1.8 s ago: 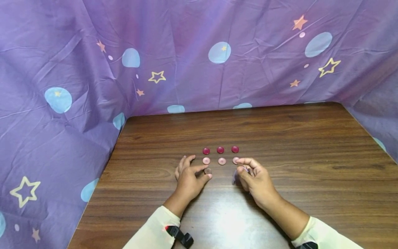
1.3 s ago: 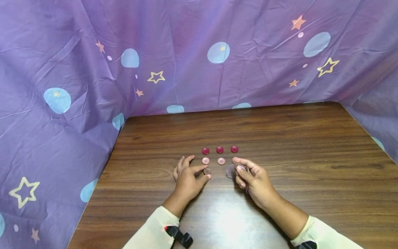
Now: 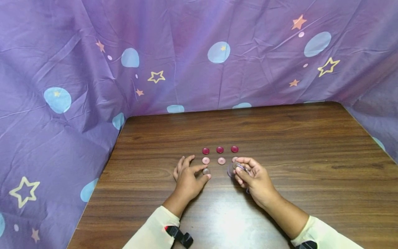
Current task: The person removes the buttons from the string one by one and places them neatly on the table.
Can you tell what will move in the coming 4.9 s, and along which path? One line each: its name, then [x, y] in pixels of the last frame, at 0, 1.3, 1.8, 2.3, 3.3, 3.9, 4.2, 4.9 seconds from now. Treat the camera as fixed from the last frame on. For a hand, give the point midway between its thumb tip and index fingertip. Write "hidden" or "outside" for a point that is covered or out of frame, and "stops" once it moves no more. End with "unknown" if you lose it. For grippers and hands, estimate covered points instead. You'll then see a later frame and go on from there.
clear round button: [236, 165] [233, 166] [232, 167] [231, 168] [228, 168] stops
left hand: [214, 170] [214, 164] [217, 163] [221, 163] [234, 167] stops

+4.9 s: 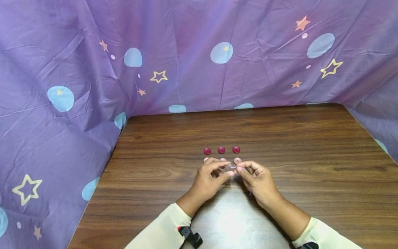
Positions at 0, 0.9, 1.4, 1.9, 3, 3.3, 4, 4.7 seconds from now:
clear round button: [229, 168] [227, 169] [225, 168] [225, 168] [223, 167] [223, 168] [219, 167] [220, 170]
purple string: [238, 168] [245, 164] [250, 163] [255, 163] [271, 161] stops
left hand: [236, 168] [234, 168] [233, 168] [231, 167] [231, 166] [230, 166] [227, 166] [228, 170]
right hand: [242, 167] [251, 162] [255, 161] [260, 162] [276, 154] stops

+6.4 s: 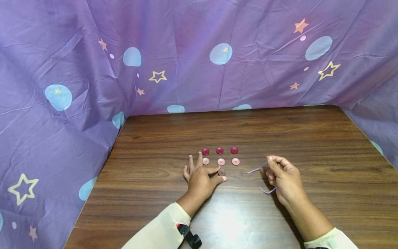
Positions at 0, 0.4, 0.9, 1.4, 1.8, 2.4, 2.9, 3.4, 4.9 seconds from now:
clear round button: hidden hidden hidden [263, 167] [262, 167] [257, 162] [254, 163] [246, 169] [234, 181]
purple string: [266, 164] [266, 164] [266, 166] [266, 167] [265, 169] [262, 170] [260, 168] [252, 171] [241, 181]
right hand: [270, 157] [270, 157] [270, 157] [269, 158] [266, 158] [260, 159] [259, 164] [252, 168] [243, 180]

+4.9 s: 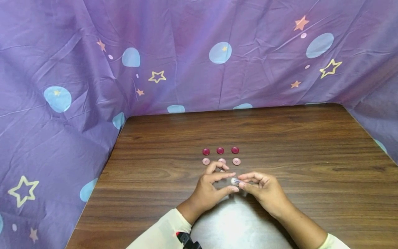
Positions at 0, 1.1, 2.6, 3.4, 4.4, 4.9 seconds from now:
purple string: [241, 181] [241, 178] [266, 165] [273, 158] [279, 154] [280, 154]
right hand: [243, 180] [247, 177] [273, 164] [279, 158] [284, 154] [285, 154]

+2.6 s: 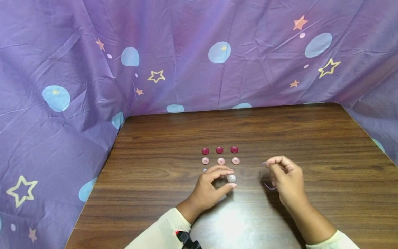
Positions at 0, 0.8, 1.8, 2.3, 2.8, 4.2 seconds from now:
clear round button: [231, 178] [232, 178] [232, 178] [234, 175] [235, 172] [237, 172]
purple string: [266, 164] [272, 157] [278, 153] stops
right hand: [272, 163] [278, 158] [283, 153] stops

